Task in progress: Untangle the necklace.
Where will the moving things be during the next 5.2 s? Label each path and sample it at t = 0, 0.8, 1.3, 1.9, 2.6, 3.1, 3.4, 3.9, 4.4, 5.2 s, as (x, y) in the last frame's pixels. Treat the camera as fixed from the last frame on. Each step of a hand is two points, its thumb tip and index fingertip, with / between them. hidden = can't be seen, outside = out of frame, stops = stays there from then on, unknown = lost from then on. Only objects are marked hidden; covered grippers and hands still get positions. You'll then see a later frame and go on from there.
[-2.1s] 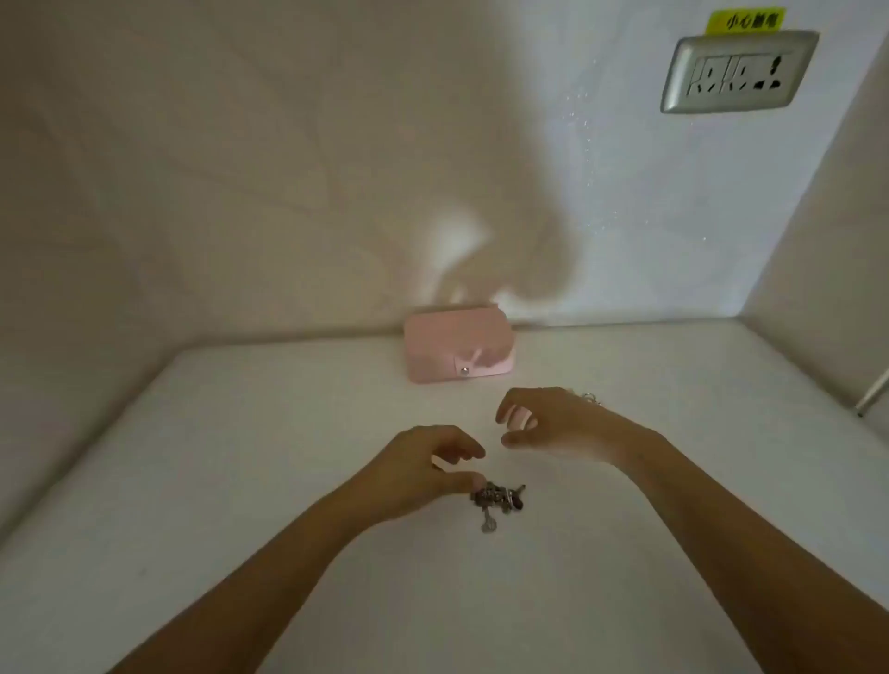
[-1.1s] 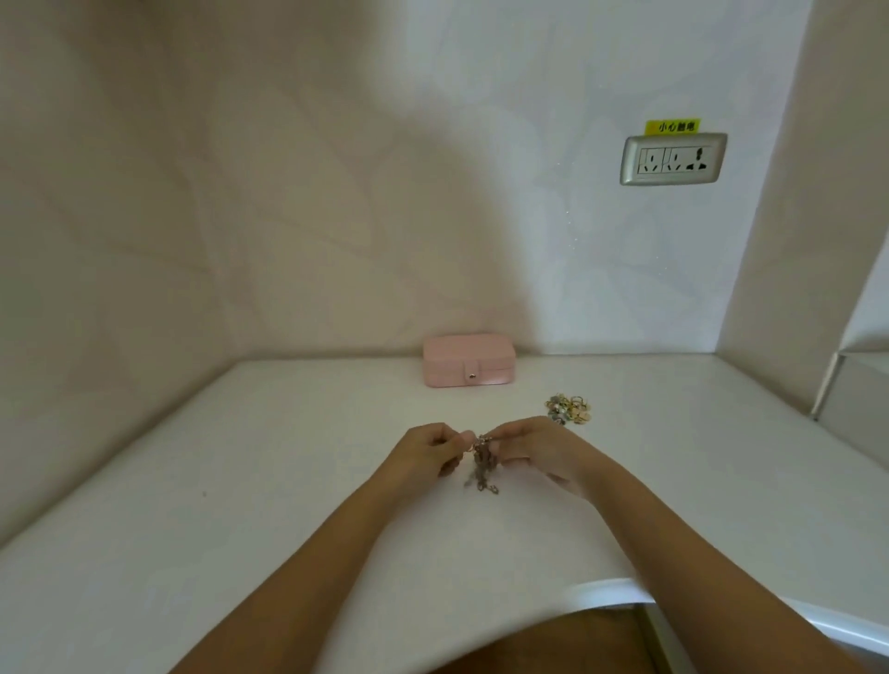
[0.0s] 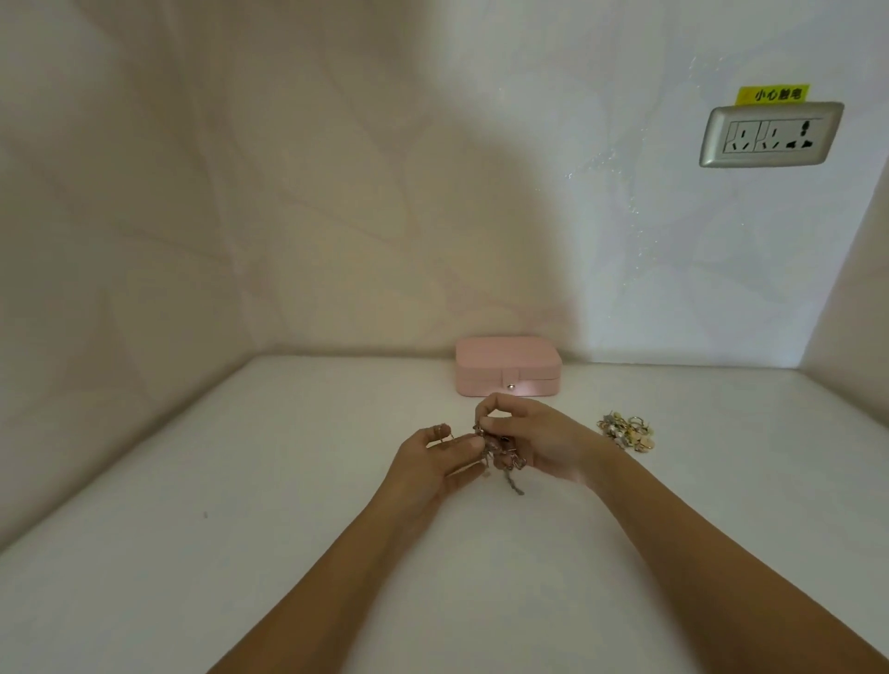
tangled silver chain necklace: (500, 450) (486, 459) (482, 463) (469, 475) (481, 435) (513, 423) (509, 430) (525, 468) (476, 473) (462, 474)
left hand: (480, 442)/(460, 429) (464, 470)/(478, 461) (474, 431)/(475, 448) (478, 425)/(467, 455) (446, 408)/(445, 426) (406, 413)/(388, 431) (335, 437)/(325, 458) (454, 449)/(457, 430) (481, 436)/(481, 447) (463, 416)/(477, 435)
right hand: (476, 425)/(479, 428) (508, 427)/(510, 433) (531, 439)/(526, 441) (465, 472)/(484, 451) (501, 410)/(496, 418) (547, 377)/(569, 393) (539, 387)/(559, 404) (513, 406)/(500, 417) (507, 412)/(503, 410) (473, 454)/(470, 452)

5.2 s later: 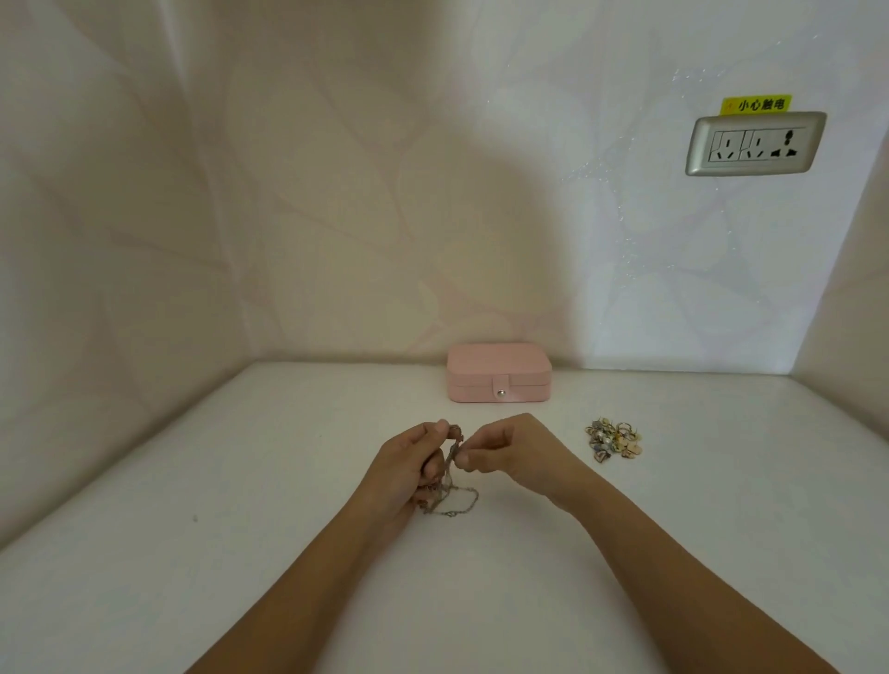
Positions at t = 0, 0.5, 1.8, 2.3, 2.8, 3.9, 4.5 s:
tangled silver chain necklace: (444, 479) (452, 488) (438, 468) (463, 483) (448, 488) (464, 464) (447, 502)
left hand: (447, 421)/(461, 441) (464, 441)/(450, 450) (426, 417)/(412, 459) (420, 465)/(392, 488) (369, 435)/(359, 456) (411, 404)/(411, 421) (420, 441)/(408, 459)
right hand: (456, 460)/(454, 457) (460, 458)/(462, 455) (511, 392)/(513, 397) (580, 409)/(572, 408) (552, 436)/(534, 427) (491, 396)/(491, 398) (500, 417)/(501, 423)

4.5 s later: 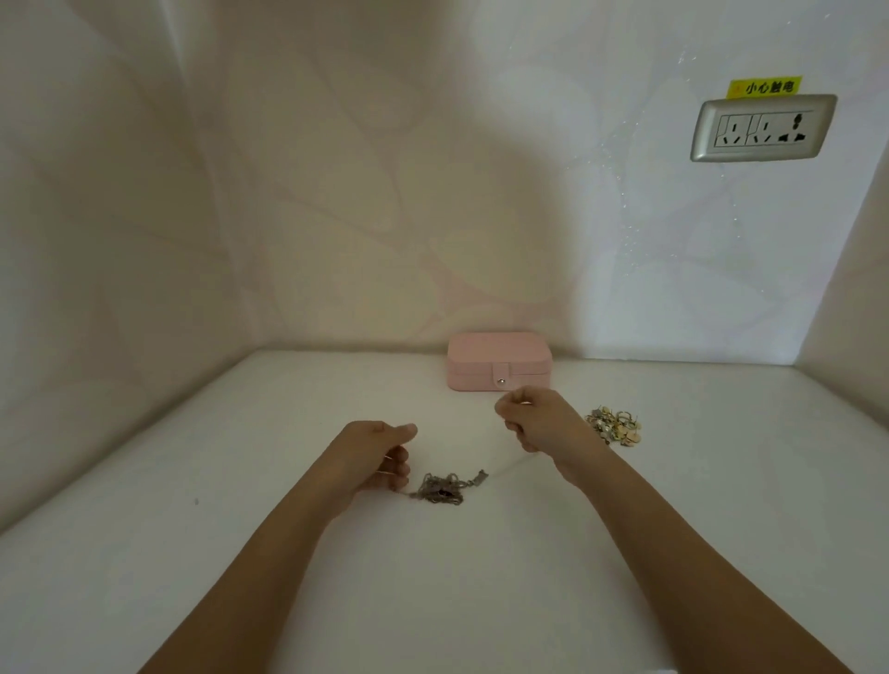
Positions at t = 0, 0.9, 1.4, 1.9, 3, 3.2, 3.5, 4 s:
tangled silver chain necklace: (444, 488) (463, 466) (459, 472) (461, 469) (450, 470) (454, 472) (461, 469) (469, 477)
left hand: (418, 427)/(406, 445) (458, 469)/(449, 467) (468, 450)/(465, 450) (444, 413)/(440, 426) (439, 408)/(448, 424) (439, 408)/(446, 429) (423, 391)/(440, 415) (429, 394)/(433, 422)
right hand: (499, 405)/(500, 410) (454, 427)/(456, 435) (463, 431)/(459, 420) (472, 427)/(464, 431) (438, 446)/(439, 432) (444, 447)/(440, 433) (447, 423)/(437, 425) (452, 426)/(450, 428)

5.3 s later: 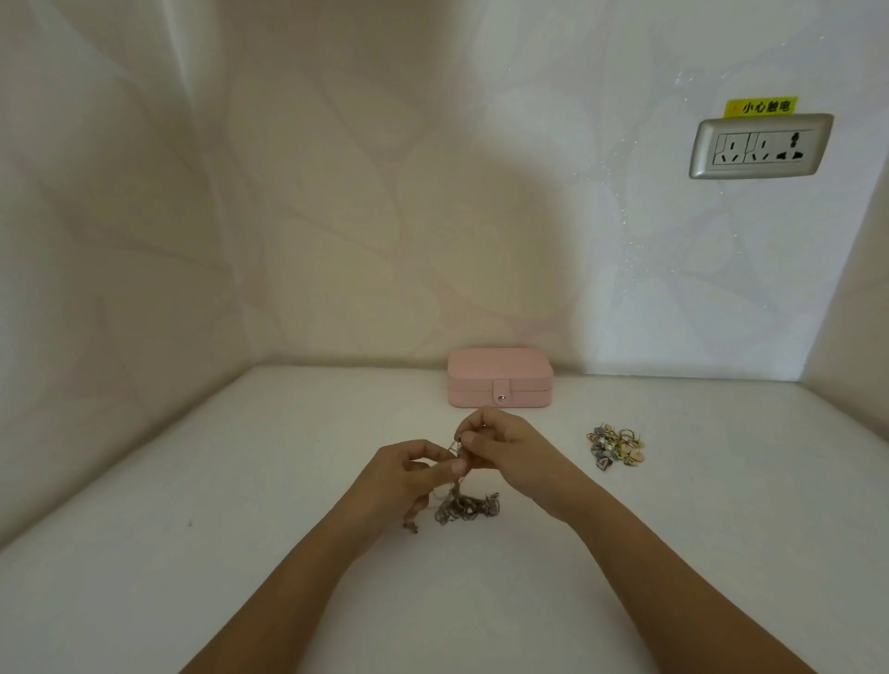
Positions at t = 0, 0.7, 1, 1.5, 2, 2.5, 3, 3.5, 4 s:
tangled silver chain necklace: (460, 496) (445, 487) (415, 484) (392, 472) (429, 494) (490, 471) (458, 472) (464, 471) (455, 473)
left hand: (467, 461)/(458, 474) (406, 400)/(396, 437) (378, 389)/(370, 424) (361, 394)/(359, 429) (424, 442)/(428, 447) (455, 490)/(487, 475) (462, 518)/(425, 460) (351, 485)/(282, 457) (425, 501)/(397, 453)
right hand: (462, 436)/(456, 443) (499, 395)/(492, 416) (551, 358)/(562, 397) (563, 344)/(589, 403) (579, 358)/(587, 381) (599, 429)/(591, 383) (503, 451)/(495, 427) (490, 479)/(519, 422) (493, 473)/(454, 462)

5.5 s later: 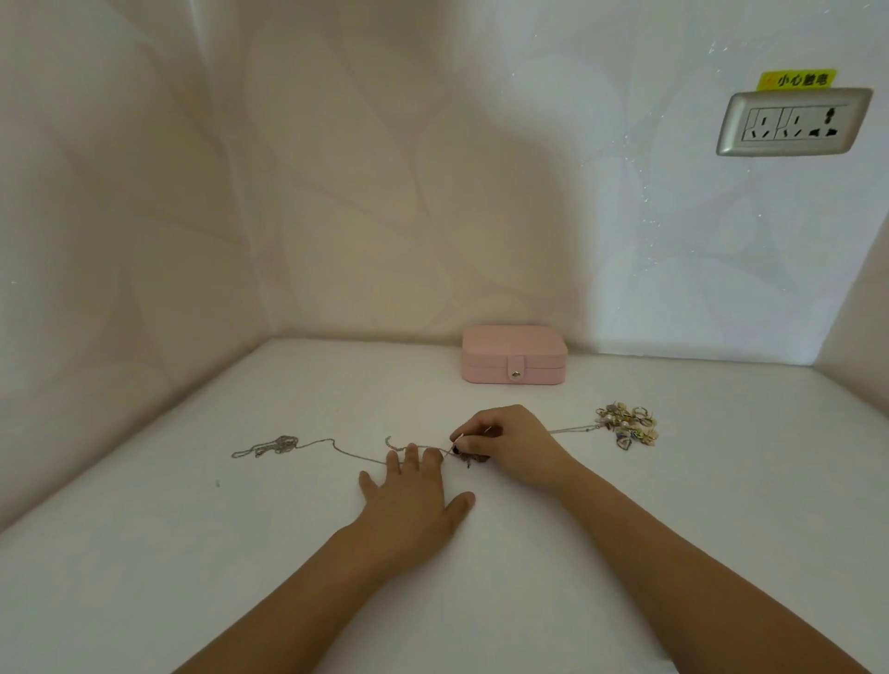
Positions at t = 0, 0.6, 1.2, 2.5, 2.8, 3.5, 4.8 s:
left hand: (466, 489)/(435, 452) (453, 441)/(452, 440) (430, 420)/(435, 428) (418, 395)/(430, 403) (417, 409)/(426, 409) (455, 433)/(453, 438) (442, 409)/(431, 447)
right hand: (456, 442)/(452, 442) (460, 435)/(452, 425) (459, 443)/(459, 440) (437, 445)/(439, 443) (454, 435)/(452, 428) (450, 430)/(448, 428) (444, 428)/(444, 414)

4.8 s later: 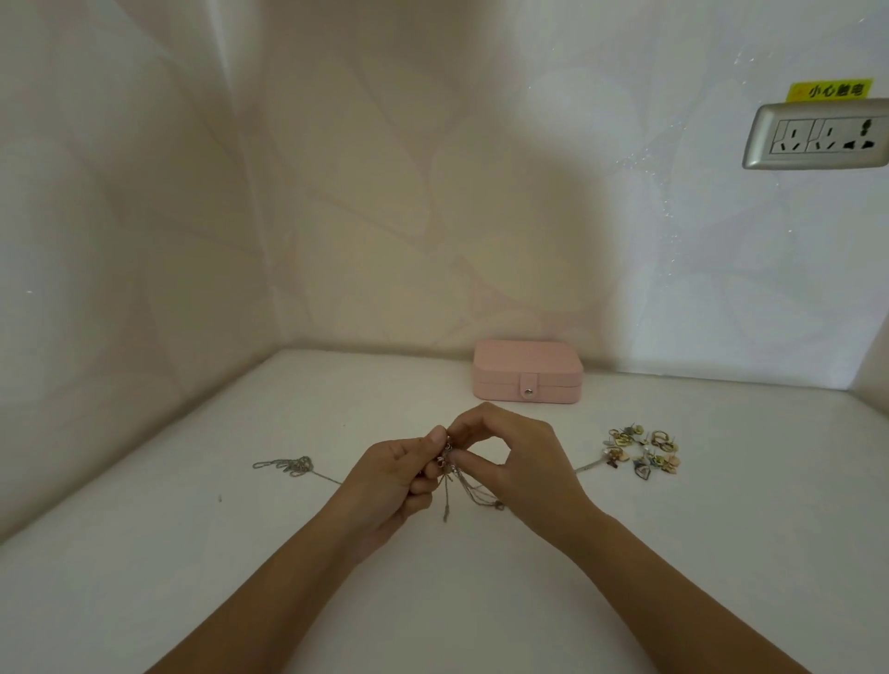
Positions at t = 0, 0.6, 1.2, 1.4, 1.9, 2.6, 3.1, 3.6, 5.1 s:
tangled silver chain necklace: (450, 467) (448, 470) (458, 472) (459, 478) (452, 471) (455, 477) (439, 476) (416, 463) (433, 452)
left hand: (449, 430)/(436, 471) (444, 453)/(440, 467) (449, 445)/(452, 468) (445, 449)/(452, 467) (437, 432)/(439, 452) (448, 448)/(453, 445) (433, 450)/(433, 460) (407, 424)/(407, 429) (413, 422)/(416, 425)
right hand: (451, 450)/(451, 436) (454, 461)/(456, 456) (461, 455)/(468, 455) (467, 457)/(471, 456) (453, 448)/(441, 432) (448, 454)/(456, 454) (437, 453)/(432, 441) (405, 428)/(404, 435) (457, 379)/(470, 412)

